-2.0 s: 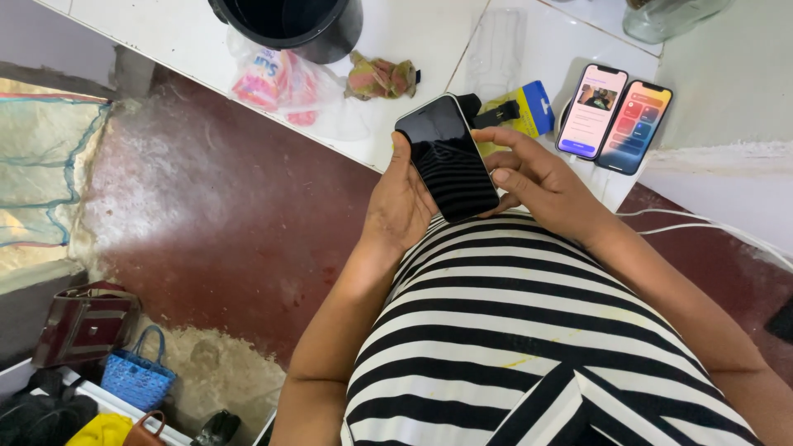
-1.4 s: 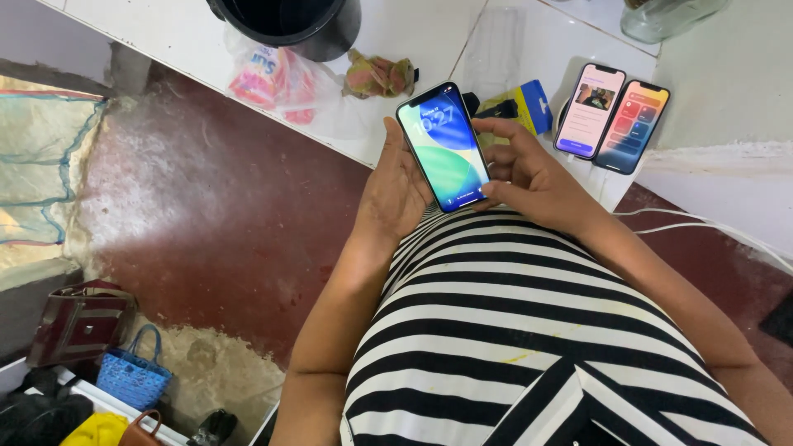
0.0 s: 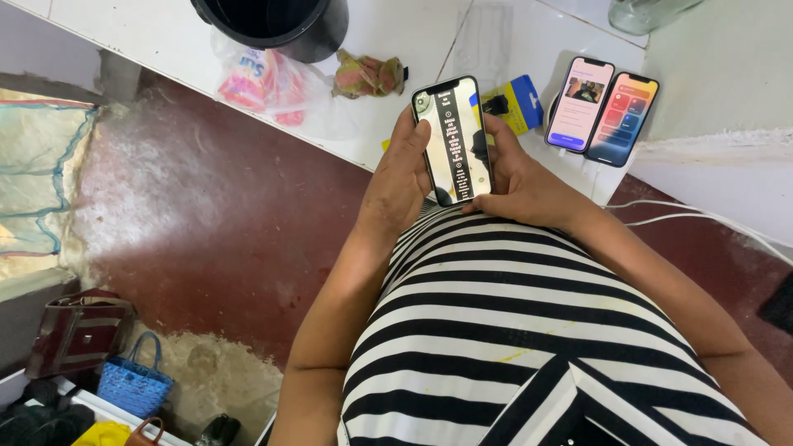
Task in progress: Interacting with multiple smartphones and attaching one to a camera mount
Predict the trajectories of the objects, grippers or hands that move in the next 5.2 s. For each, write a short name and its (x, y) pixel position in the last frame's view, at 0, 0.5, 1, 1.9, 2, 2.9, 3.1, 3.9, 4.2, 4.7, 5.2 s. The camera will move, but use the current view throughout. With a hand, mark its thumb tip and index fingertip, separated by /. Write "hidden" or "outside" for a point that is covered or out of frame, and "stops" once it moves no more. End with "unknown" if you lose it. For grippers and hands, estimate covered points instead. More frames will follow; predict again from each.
light-edged smartphone with blue-green wallpaper: (454, 141) (452, 142) (456, 141) (463, 142) (463, 142) (432, 170) (436, 165) (485, 135) (488, 139) (552, 120) (556, 118)
left hand: (428, 118)/(427, 92) (408, 111)/(428, 91) (421, 129)/(432, 116) (435, 154)/(440, 115) (434, 156)/(441, 116) (374, 155)/(388, 154) (382, 143)/(395, 145) (445, 84)/(459, 94) (439, 77)/(463, 97) (459, 57)/(468, 60) (504, 77)/(511, 85)
right hand: (473, 205)/(463, 117) (475, 205)/(466, 117) (498, 188)/(472, 114) (512, 181)/(478, 115) (510, 185)/(478, 117) (524, 106)/(503, 105) (494, 118)/(475, 121) (534, 157)/(509, 115) (533, 139)/(513, 122) (583, 122)/(574, 111) (585, 123)/(576, 112)

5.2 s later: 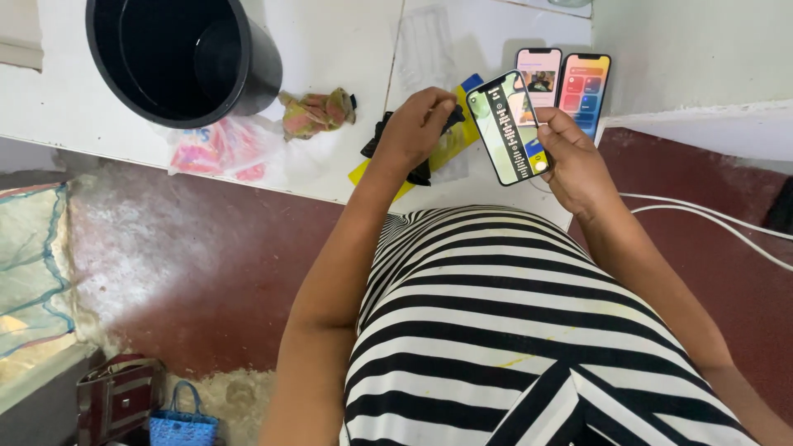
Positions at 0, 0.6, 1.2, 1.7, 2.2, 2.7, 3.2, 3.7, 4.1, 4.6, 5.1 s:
light-edged smartphone with blue-green wallpaper: (509, 128) (500, 134) (494, 139) (464, 156) (454, 150) (470, 135) (478, 130) (486, 125) (484, 129) (478, 137) (472, 136)
white charging cable: (675, 202) (675, 202) (675, 202) (675, 202) (675, 202) (675, 202) (685, 212) (676, 214) (672, 213) (665, 210) (660, 208)
left hand: (446, 103)/(456, 106) (452, 99)/(467, 97) (449, 105)/(460, 104) (438, 143)/(446, 132) (431, 133)/(439, 127) (447, 117)/(453, 113) (458, 111)/(462, 111) (469, 105)/(476, 99) (460, 105)/(472, 104) (454, 97)/(470, 115) (451, 100)/(463, 117)
right hand: (539, 127)/(528, 118) (532, 133)/(522, 120) (526, 137)/(514, 125) (500, 164)/(486, 145) (589, 254)/(558, 238) (579, 168)/(572, 158) (562, 157)/(559, 160) stops

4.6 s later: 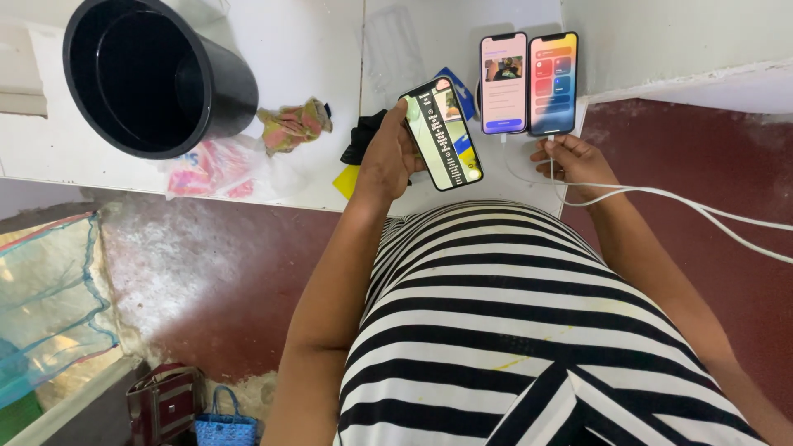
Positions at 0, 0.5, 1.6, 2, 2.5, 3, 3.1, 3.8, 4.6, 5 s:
light-edged smartphone with blue-green wallpaper: (441, 134) (435, 134) (430, 143) (428, 156) (421, 169) (421, 159) (427, 157) (444, 147) stops
white charging cable: (644, 190) (640, 188) (643, 186) (643, 186) (643, 186) (643, 186) (643, 186) (656, 190) (669, 206) (668, 207)
left hand: (410, 98)/(432, 113) (407, 101)/(425, 116) (401, 104)/(417, 118) (379, 113)/(416, 121) (357, 132)/(408, 131) (393, 129)/(405, 126) (396, 128)/(406, 126) (412, 115)/(431, 122) stops
right hand: (546, 144)/(540, 145) (547, 144)/(542, 145) (545, 215)/(532, 215) (509, 222)/(484, 201) (472, 218)/(457, 192) (560, 205)/(559, 208) (569, 168)/(567, 172) (539, 136)/(540, 145) (550, 136)/(551, 153) (552, 138)/(555, 156)

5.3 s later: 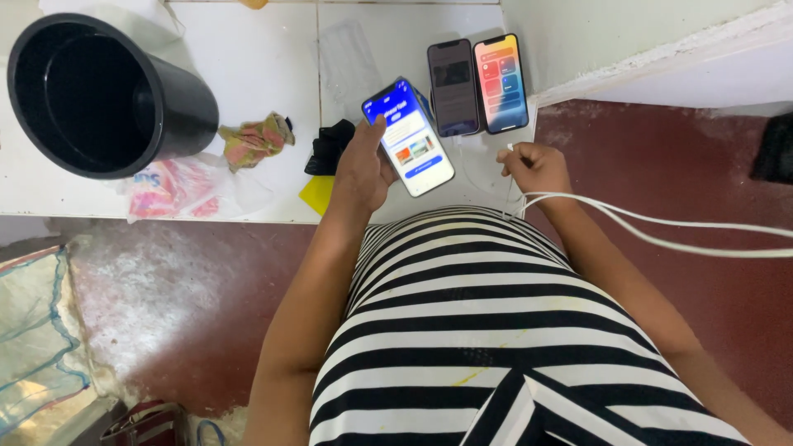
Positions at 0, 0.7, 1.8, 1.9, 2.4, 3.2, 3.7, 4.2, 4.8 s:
light-edged smartphone with blue-green wallpaper: (409, 138) (440, 101) (445, 102) (445, 104) (445, 103) (438, 94) (437, 97) (430, 104) (453, 102)
white charging cable: (613, 208) (622, 201) (621, 197) (621, 197) (619, 198) (624, 194) (619, 193) (628, 193) (654, 190)
left hand: (379, 118)/(389, 118) (413, 84)/(422, 85) (425, 89)/(428, 83) (425, 92)/(428, 84) (428, 91)/(431, 85) (418, 84)/(423, 80) (416, 88)/(421, 83) (407, 94)/(415, 92) (437, 102)/(436, 92)
right hand: (506, 153)/(505, 169) (466, 162)/(463, 166) (466, 162)/(463, 172) (467, 162)/(464, 171) (468, 162)/(465, 173) (471, 156)/(463, 169) (472, 157)/(465, 170) (485, 149)/(475, 152) (521, 118)/(517, 114)

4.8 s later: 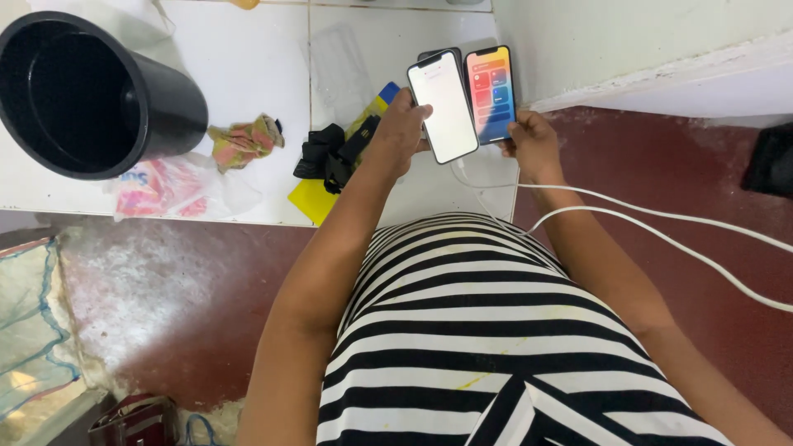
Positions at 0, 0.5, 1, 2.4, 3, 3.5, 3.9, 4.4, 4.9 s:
light-edged smartphone with blue-green wallpaper: (444, 107) (464, 104) (486, 108) stops
dark smartphone with orange-blue wallpaper: (492, 95) (520, 140) (537, 161) (503, 116) (505, 117) (572, 175) (544, 275) (349, 202) (271, 177)
left hand: (427, 107)/(427, 96) (450, 99)/(449, 89) (474, 101)/(463, 70) (490, 162)/(483, 131) (451, 170)/(459, 162) (410, 192)/(423, 183) (378, 218)/(392, 214) (292, 203)/(314, 192) (253, 168)/(264, 154)
right hand: (512, 124)/(508, 120) (539, 165)/(537, 162) (555, 175)/(545, 172) (529, 118)/(518, 113) (532, 118)/(523, 112) (606, 181)/(604, 176) (587, 269)/(578, 266) (400, 200)/(396, 197) (318, 202)/(310, 191)

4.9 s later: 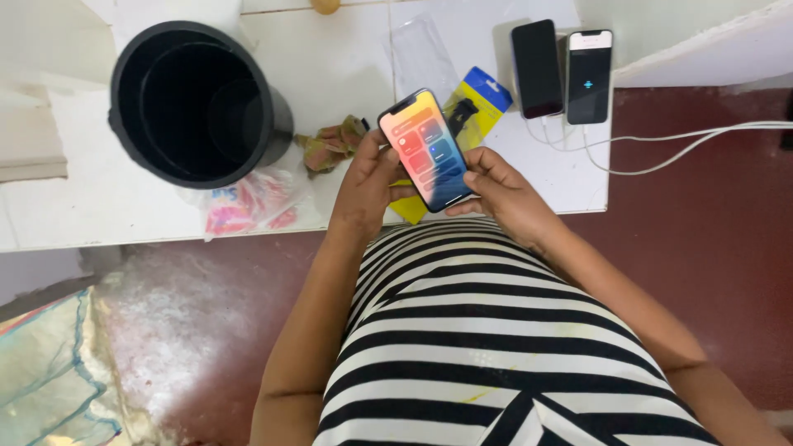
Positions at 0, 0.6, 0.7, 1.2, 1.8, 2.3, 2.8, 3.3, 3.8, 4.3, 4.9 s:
dark smartphone with orange-blue wallpaper: (428, 150) (428, 140) (426, 141) (418, 137) stops
left hand: (394, 149)/(400, 136) (393, 131)/(406, 116) (392, 133)/(404, 115) (384, 128)/(396, 111) (381, 121)/(394, 108) (385, 123)/(397, 108) (386, 125)/(399, 110) (387, 125)/(401, 110) (391, 127)/(401, 109) (419, 152)/(403, 109) (394, 134)/(400, 107)
right hand: (465, 174)/(452, 166) (439, 181)/(436, 154) (438, 171)/(428, 155) (431, 191)/(424, 146) (429, 193)/(423, 141) (434, 188)/(422, 141) (437, 187)/(423, 142) (440, 186)/(425, 145) (441, 186)/(430, 140) (437, 183)/(423, 142) (439, 179)/(424, 142)

